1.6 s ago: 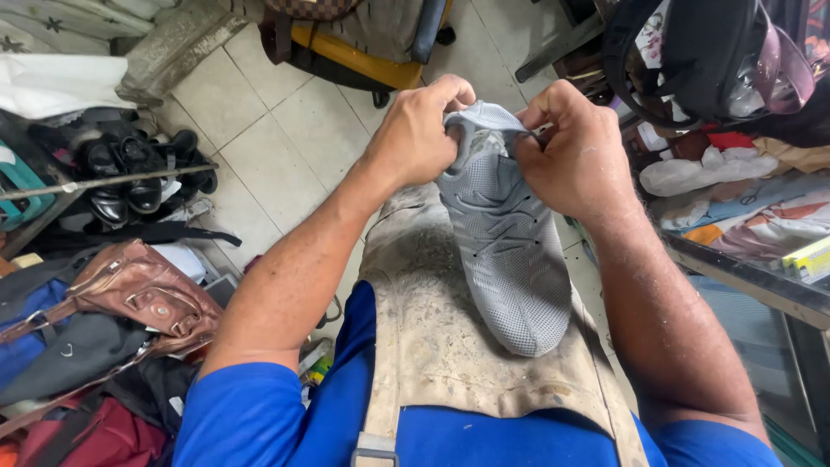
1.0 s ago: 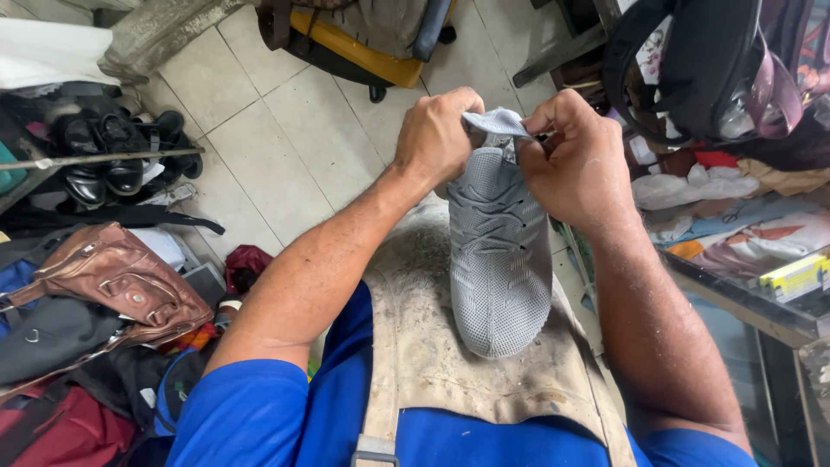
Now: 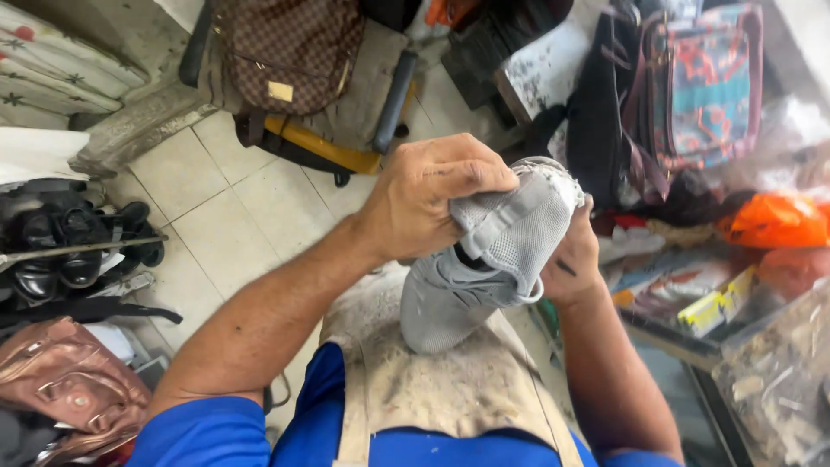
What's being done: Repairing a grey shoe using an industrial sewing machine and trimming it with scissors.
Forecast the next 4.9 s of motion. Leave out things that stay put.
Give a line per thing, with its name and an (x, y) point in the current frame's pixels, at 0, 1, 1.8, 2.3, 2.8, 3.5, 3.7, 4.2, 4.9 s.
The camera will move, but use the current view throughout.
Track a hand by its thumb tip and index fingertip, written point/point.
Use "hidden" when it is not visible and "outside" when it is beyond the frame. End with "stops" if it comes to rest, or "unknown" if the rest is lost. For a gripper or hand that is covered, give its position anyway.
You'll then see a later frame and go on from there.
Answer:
grey knit sneaker: (490, 253) (462, 209) (461, 216) (449, 222) (447, 214) (430, 224) (425, 225) (424, 222) (417, 227)
left hand: (501, 191)/(519, 183) (477, 254)/(462, 166) (462, 275)/(435, 200) (482, 283)/(475, 266) (467, 276)/(448, 230) (472, 279)/(471, 248) (474, 285)/(470, 235) (464, 270)/(429, 227) (455, 262)/(439, 238)
right hand: (586, 204)/(510, 192) (462, 274)/(501, 230) (480, 240)/(500, 220) (478, 246)/(485, 232) (486, 239)/(476, 220) (483, 266)/(483, 247) (481, 255)/(484, 244) (445, 286)/(465, 252) (440, 284)/(455, 258)

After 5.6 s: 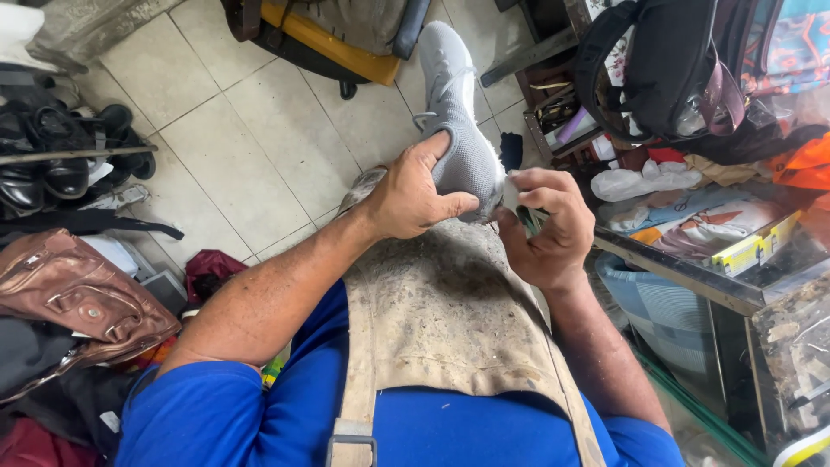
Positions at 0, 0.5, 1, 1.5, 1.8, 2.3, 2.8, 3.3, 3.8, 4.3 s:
grey knit sneaker: (458, 130) (426, 115) (432, 142) (486, 202) (521, 226) (503, 263) (453, 185) (408, 56) (491, 32) (533, 32)
left hand: (477, 196)/(471, 151) (446, 181)/(437, 142) (456, 201)/(442, 153) (484, 186)/(511, 180) (551, 268)/(566, 220) (531, 256)/(533, 232) (485, 170)/(482, 138) (426, 33)/(432, 0) (511, 29)/outside (564, 23)/outside
right hand: (495, 202)/(516, 196) (476, 216)/(479, 216) (458, 210)/(458, 202) (489, 234)/(537, 191) (523, 259)/(602, 212) (480, 264)/(512, 214) (492, 191)/(531, 127) (461, 75)/outside (544, 92)/(616, 46) (658, 77)/(624, 77)

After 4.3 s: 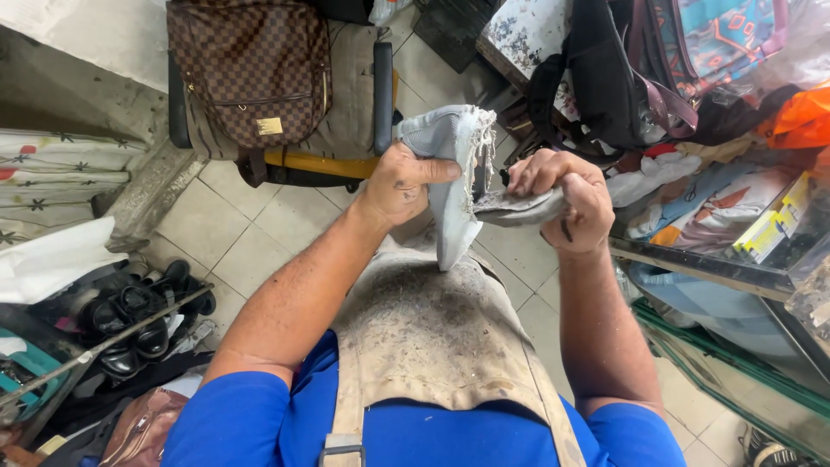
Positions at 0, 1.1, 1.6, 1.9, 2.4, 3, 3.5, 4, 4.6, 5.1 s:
grey knit sneaker: (456, 182) (427, 215) (432, 198) (403, 191) (352, 201) (292, 302) (397, 351) (372, 400) outside outside
brown checkered backpack: (253, 71) (253, 71) (253, 71) (253, 71) (253, 71) (255, 78) (288, 56) (298, 136) (341, 322) (340, 427)
left hand: (478, 167)/(476, 136) (427, 210)/(431, 196) (461, 256)/(464, 234) (442, 253)/(433, 235) (368, 222)/(366, 216) (317, 299)/(322, 306) (409, 338)/(416, 342) (388, 386)/(394, 389) outside outside
right hand: (561, 189)/(538, 190) (462, 255)/(484, 210) (487, 243)/(483, 224) (474, 232)/(475, 208) (382, 210)/(390, 197) (277, 50)/(266, 16) (294, 36)/(301, 6) (311, 177)/(310, 157) (335, 384)/(329, 372) (347, 462)/(325, 461)

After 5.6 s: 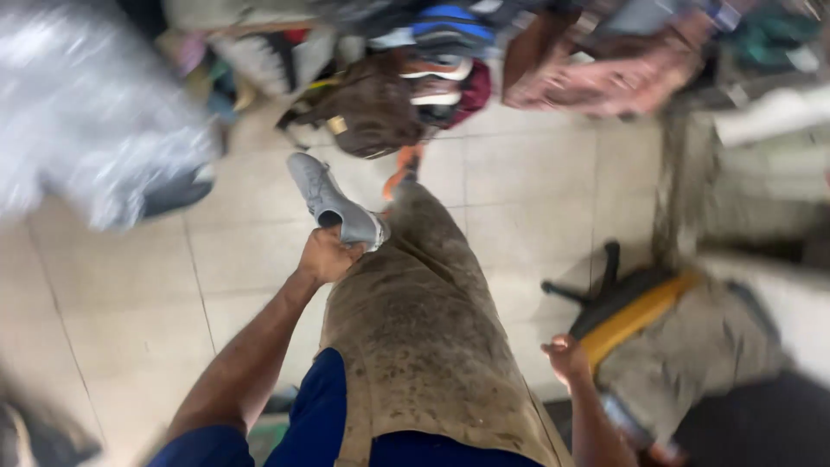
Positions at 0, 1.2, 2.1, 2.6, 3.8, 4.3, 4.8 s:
grey knit sneaker: (333, 204) (679, 313) (587, 288) (536, 222) (543, 263) (598, 205) hidden
office chair with patterned cushion: (681, 357) (681, 357) (667, 356) (696, 357) (646, 393) (660, 368) (703, 397)
left hand: (366, 248)/(349, 248) (663, 332)/(652, 316) (578, 316)/(567, 297) (524, 251)/(511, 231) (530, 286)/(526, 260) (582, 232)/(576, 195) unknown
right hand: (541, 341)/(551, 337) outside outside (583, 398)/(584, 394) (586, 401)/(571, 410) (588, 364)/(596, 364) (582, 434)/(589, 428)

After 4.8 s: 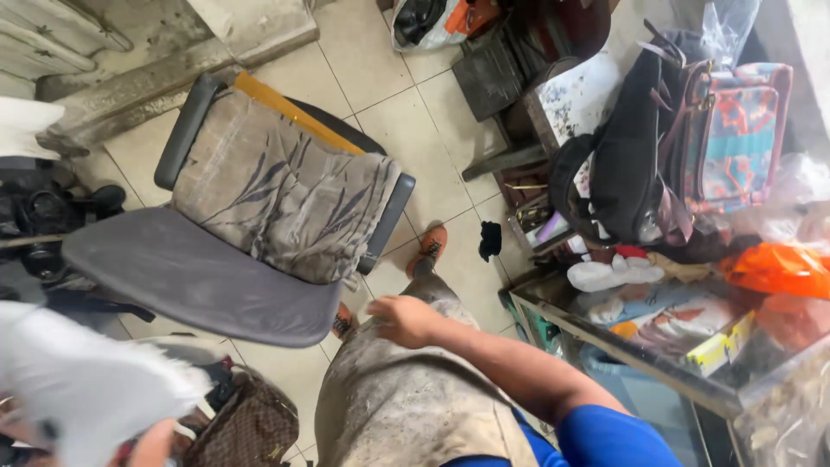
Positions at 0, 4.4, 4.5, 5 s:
right hand: (374, 332)/(370, 312) outside outside unknown

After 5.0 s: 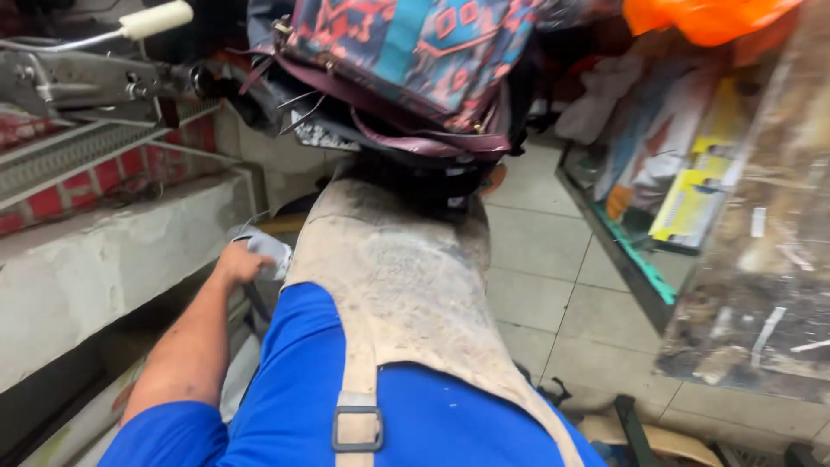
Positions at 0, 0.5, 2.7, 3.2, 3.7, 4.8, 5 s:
grey knit sneaker: (263, 249) (220, 193) hidden hidden (223, 127) (254, 170) (264, 169)
red-handled scissors: hidden hidden (436, 213) (421, 230) (380, 248) (338, 74) (338, 74)
left hand: (276, 259)/(260, 255) (228, 199)/(215, 186) unknown

